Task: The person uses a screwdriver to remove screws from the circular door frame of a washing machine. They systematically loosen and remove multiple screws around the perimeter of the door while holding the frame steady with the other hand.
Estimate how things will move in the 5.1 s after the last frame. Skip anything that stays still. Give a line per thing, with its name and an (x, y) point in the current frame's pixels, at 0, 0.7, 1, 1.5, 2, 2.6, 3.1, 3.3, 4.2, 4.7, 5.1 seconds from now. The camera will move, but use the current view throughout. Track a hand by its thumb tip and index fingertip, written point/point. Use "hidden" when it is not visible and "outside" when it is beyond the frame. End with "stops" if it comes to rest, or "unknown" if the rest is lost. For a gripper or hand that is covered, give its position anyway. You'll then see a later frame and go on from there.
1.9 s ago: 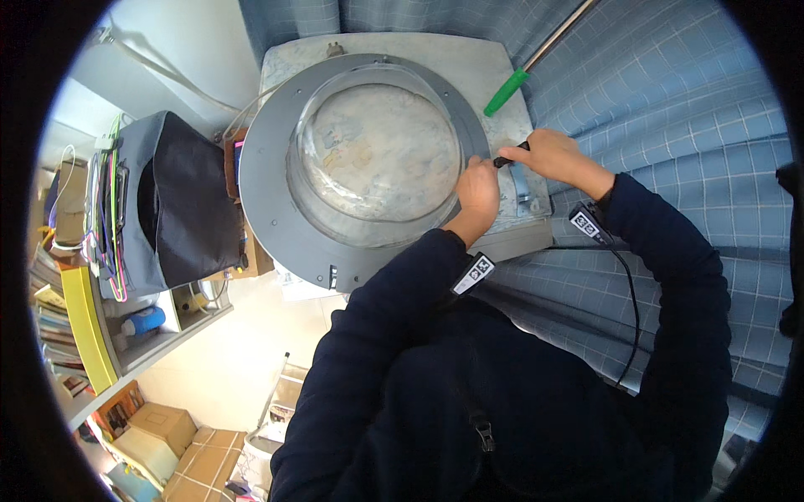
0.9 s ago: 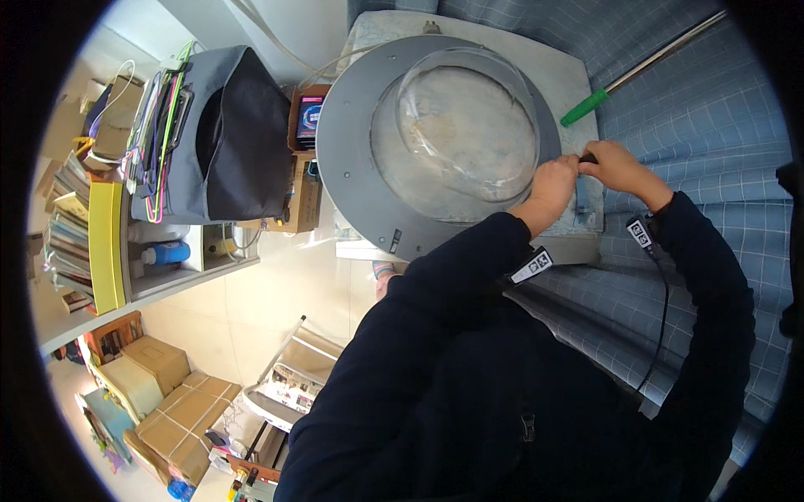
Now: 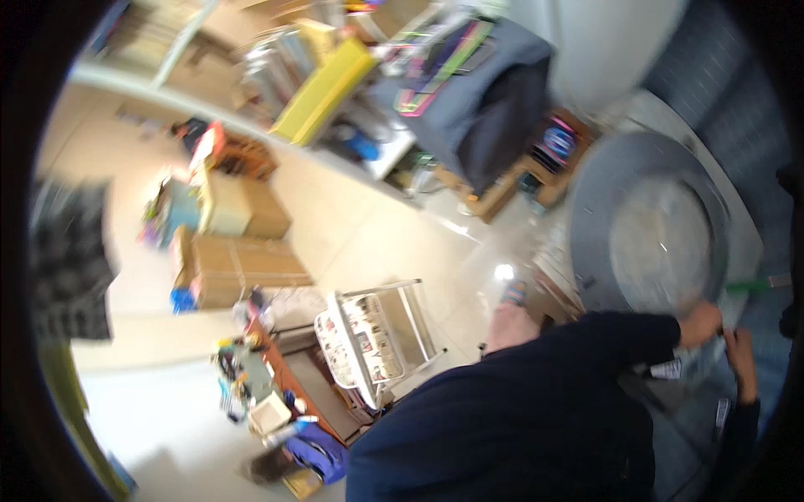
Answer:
round gray washing machine door with glass bowl: (651, 226) (648, 226) (647, 223) (647, 225) (646, 221) (660, 243) stops
black-handled screwdriver: (725, 333) (724, 332) (726, 326) (728, 326) (727, 321) (719, 311) (710, 317) stops
left hand: (708, 327)/(706, 327) (712, 332)/(710, 328) (711, 327)/(710, 324) (714, 328)/(712, 323) (715, 326)/(714, 320) (711, 322)/(713, 309) (703, 324)/(705, 314) (702, 325)/(702, 313) (704, 325)/(706, 313) (705, 322)/(704, 308) (707, 324)/(711, 313)
right hand: (724, 326)/(728, 338) (724, 334)/(731, 331) (727, 326)/(730, 327) (732, 329)/(734, 322) (727, 327)/(733, 323) (718, 313)/(725, 324) (715, 327)/(716, 324) (716, 326)/(721, 325) (716, 328)/(721, 331) (718, 319)/(726, 320) (713, 324)/(722, 320)

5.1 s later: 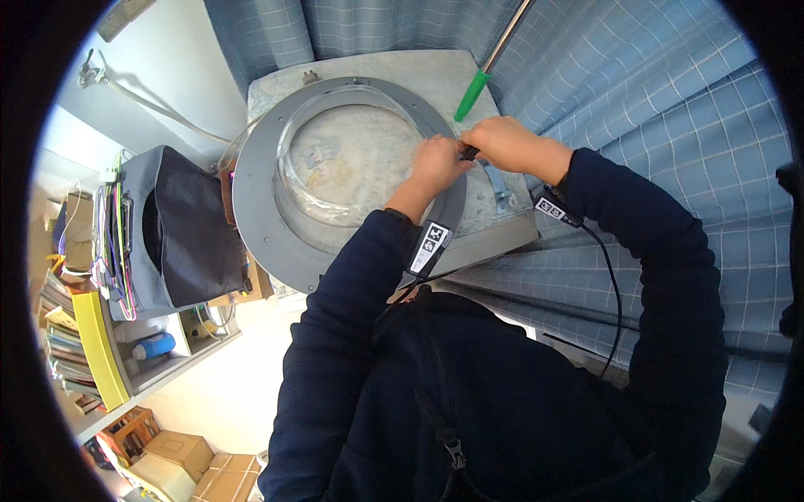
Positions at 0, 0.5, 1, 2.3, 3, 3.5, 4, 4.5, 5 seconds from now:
black-handled screwdriver: (469, 153) (469, 157) (468, 155) (481, 149) (503, 130) (496, 116) (420, 85) (417, 96) (415, 96)
left hand: (472, 165)/(465, 154) (472, 169)/(465, 157) (472, 167)/(461, 157) (449, 163)/(443, 162) (454, 165)/(448, 165) (462, 177)/(457, 176) (367, 130)/(364, 129) (275, 198)/(266, 192) (288, 160)/(272, 153)
right hand: (472, 161)/(478, 147) (474, 162)/(469, 151) (468, 156)/(468, 144) (488, 151)/(485, 134) (507, 131)/(514, 127) (494, 118)/(502, 115) (418, 84)/(428, 80) (417, 93)/(426, 88) (415, 82)/(428, 82)

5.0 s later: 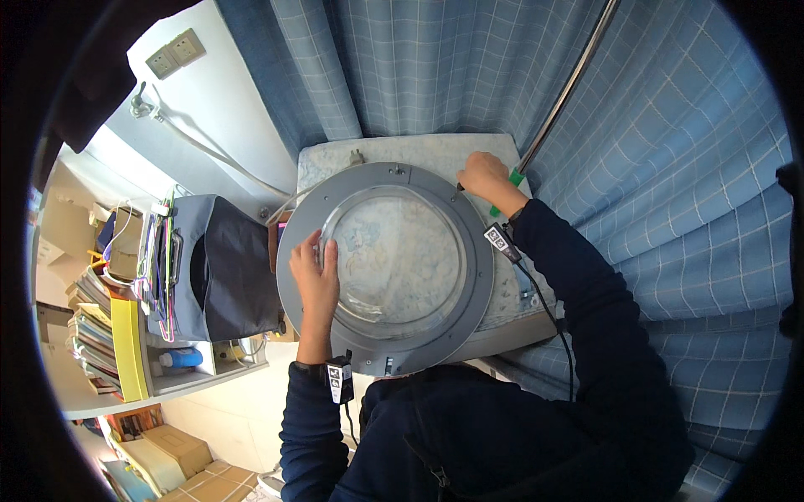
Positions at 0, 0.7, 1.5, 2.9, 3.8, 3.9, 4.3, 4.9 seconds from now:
right hand: (460, 173)/(474, 173) (462, 177)/(475, 175) (461, 183)/(467, 178) (464, 183)/(468, 179) (470, 191)/(475, 181) (472, 189)/(472, 184) (458, 193)/(473, 183) (464, 197)/(471, 186)

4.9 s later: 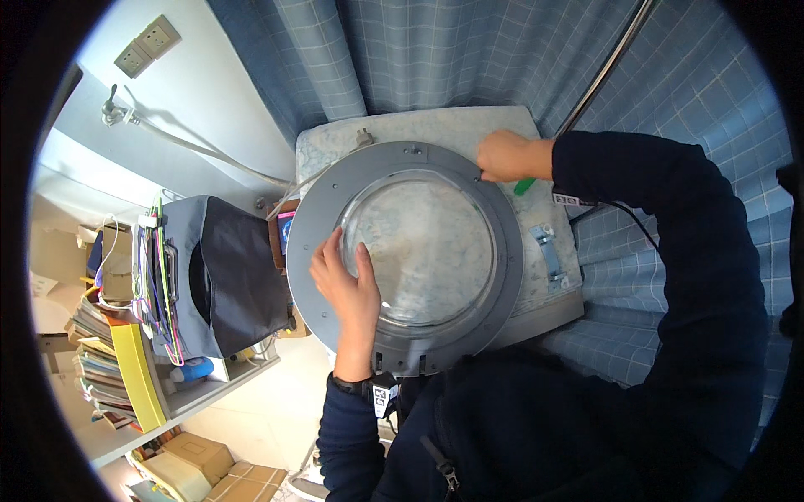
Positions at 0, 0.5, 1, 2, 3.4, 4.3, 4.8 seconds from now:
round gray washing machine door with glass bowl: (406, 257) (411, 258) (411, 258) (412, 258) (402, 258) (409, 293) (429, 294)
black-handled screwdriver: (482, 176) (473, 153) (475, 169) hidden (481, 167) (451, 186) (457, 183)
left hand: (359, 246)/(336, 226) (465, 137)/(458, 127) (458, 180)/(450, 168) (476, 179)/(473, 169) (292, 192)/(278, 206) (297, 313)/(307, 327) (427, 186)/(431, 166)
right hand: (487, 177)/(493, 164) (477, 169)/(476, 148) (487, 164)/(490, 162) (486, 168)/(490, 159) (486, 160)/(481, 160) (467, 180)/(462, 177) (470, 185)/(470, 185)

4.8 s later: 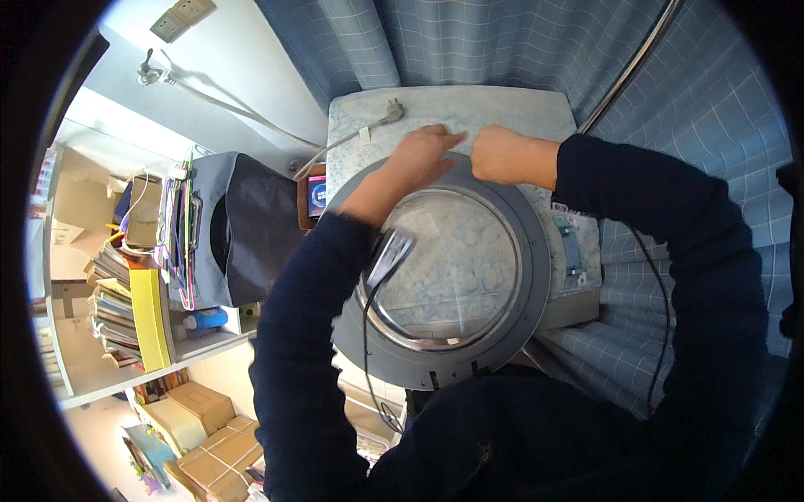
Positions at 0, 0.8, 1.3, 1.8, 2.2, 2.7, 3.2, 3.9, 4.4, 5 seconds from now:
left hand: (451, 160)/(458, 140) (488, 173)/(489, 169) stops
right hand: (496, 165)/(496, 164) (490, 165)/(502, 160) (495, 161)/(512, 160) (495, 155)/(496, 147) (498, 164)/(505, 153) (499, 160)/(508, 153) (501, 157)/(503, 147) (499, 160)/(499, 150) (501, 158)/(506, 145) (489, 151)/(496, 130)

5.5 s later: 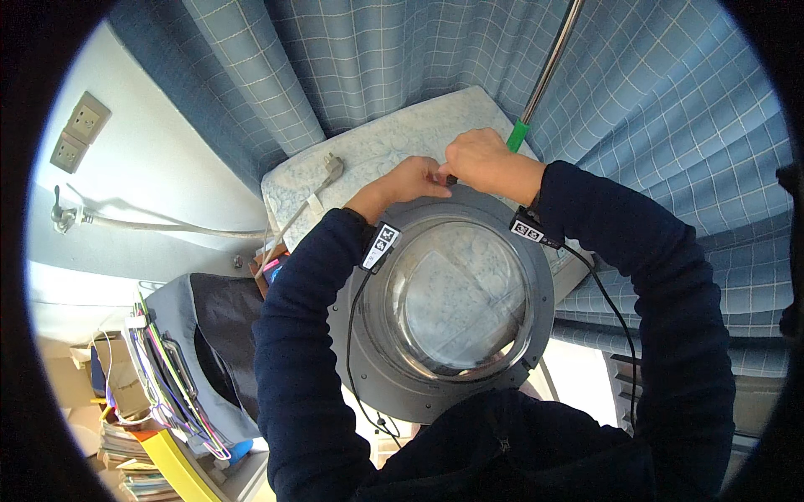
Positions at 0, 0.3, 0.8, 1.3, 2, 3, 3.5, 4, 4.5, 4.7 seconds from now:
black-handled screwdriver: (450, 179) (461, 168) (568, 189) (603, 198) (563, 194) (339, 303) (344, 298) (344, 299) hidden hidden
left hand: (444, 193)/(448, 184) (438, 200)/(441, 194) (454, 189)/(451, 182) (526, 230)/(529, 227) (351, 193)/(351, 186) (337, 298)/(333, 287) (346, 299)/(342, 289) stops
right hand: (464, 177)/(456, 161) (468, 168)/(465, 153) (575, 191)/(584, 180) (607, 192)/(619, 190) (574, 191)/(582, 184) (339, 299)/(349, 281) (343, 294)/(352, 277) (343, 294)/(352, 278) (346, 306)/(355, 277) (344, 296)/(344, 275)

